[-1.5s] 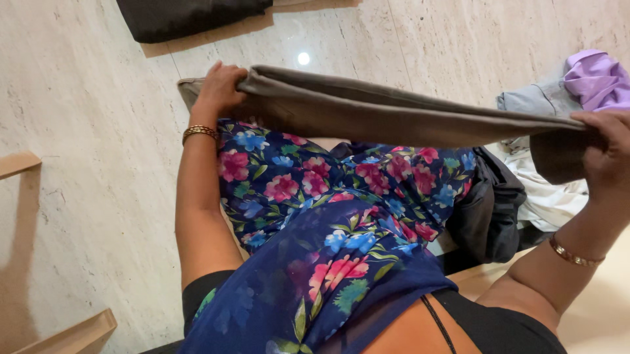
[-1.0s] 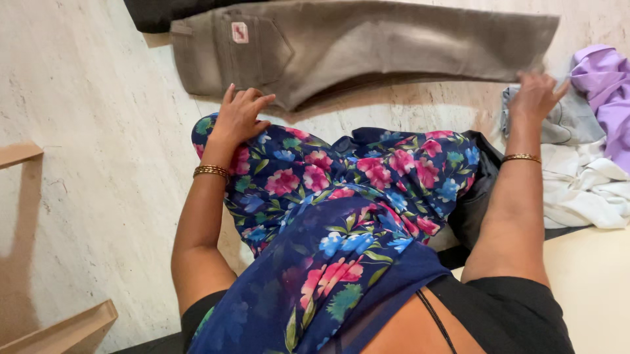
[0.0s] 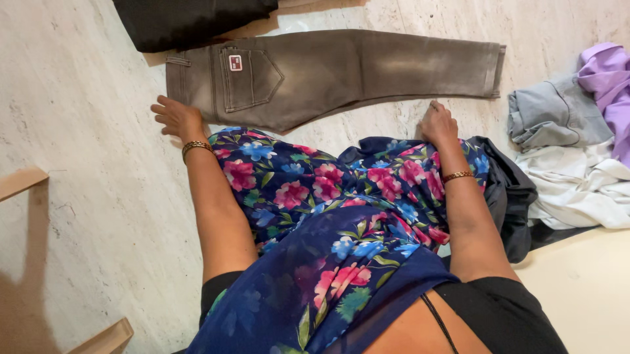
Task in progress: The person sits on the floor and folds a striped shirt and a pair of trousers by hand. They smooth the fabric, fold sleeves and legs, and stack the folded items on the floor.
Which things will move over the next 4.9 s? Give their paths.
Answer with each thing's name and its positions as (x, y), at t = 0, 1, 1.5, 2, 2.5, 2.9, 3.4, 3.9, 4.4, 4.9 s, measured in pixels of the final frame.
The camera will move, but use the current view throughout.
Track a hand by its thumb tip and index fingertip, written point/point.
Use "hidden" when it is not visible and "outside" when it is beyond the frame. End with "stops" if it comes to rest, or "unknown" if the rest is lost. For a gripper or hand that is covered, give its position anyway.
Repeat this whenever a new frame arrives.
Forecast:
gray-brown denim trousers: (330, 69) (326, 78) (334, 76) (335, 77) (327, 74) (327, 74) (328, 79) (404, 90) (354, 96) (332, 92)
left hand: (191, 115)/(165, 104) (342, 114)/(348, 108) (336, 124)/(341, 99) (346, 130)/(339, 98) (346, 132)/(335, 101) (345, 132)/(337, 98) (345, 132)/(337, 99) (341, 136)/(337, 111) (252, 75)/(265, 81) (266, 81)/(259, 70)
right hand: (420, 121)/(434, 100) (490, 90)/(503, 78) (487, 85)/(516, 69) (476, 92)/(510, 78) (323, 104)/(325, 78) (471, 72)/(500, 57) (482, 84)/(485, 93) (607, 88)/(616, 85) (402, 79)/(411, 60) (386, 128)/(401, 103)

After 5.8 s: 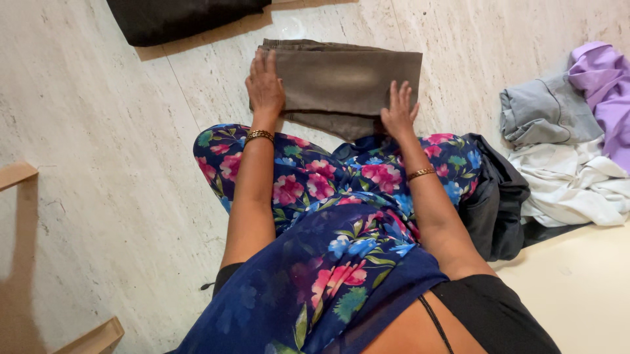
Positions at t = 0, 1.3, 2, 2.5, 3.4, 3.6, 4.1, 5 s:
gray-brown denim trousers: (337, 85) (339, 86) (341, 94) (332, 97) (328, 98) (325, 102) (334, 106) (336, 97)
left hand: (279, 80)/(271, 52) (275, 82)/(250, 79) (308, 113)/(293, 108) (294, 87)/(296, 94) (312, 108)/(298, 99) (311, 108)/(291, 95) (312, 107)/(294, 94) (288, 83)/(280, 87)
right hand: (384, 110)/(396, 80) (408, 95)/(408, 101) (375, 97)/(376, 90) (328, 141)/(322, 130) (334, 82)/(350, 50) (331, 81)/(347, 48) (337, 110)/(356, 77) (359, 100)/(385, 84)

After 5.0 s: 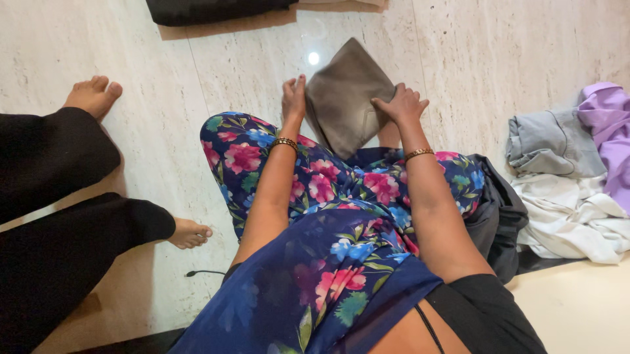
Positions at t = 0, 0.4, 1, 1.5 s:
gray-brown denim trousers: (348, 97) (355, 97) (276, 17) outside
left hand: (302, 78)/(292, 81) (337, 100)/(331, 95) (240, 36)/(243, 28) outside
right hand: (372, 103)/(399, 90) (382, 111)/(397, 111) (326, 33)/(327, 23) outside

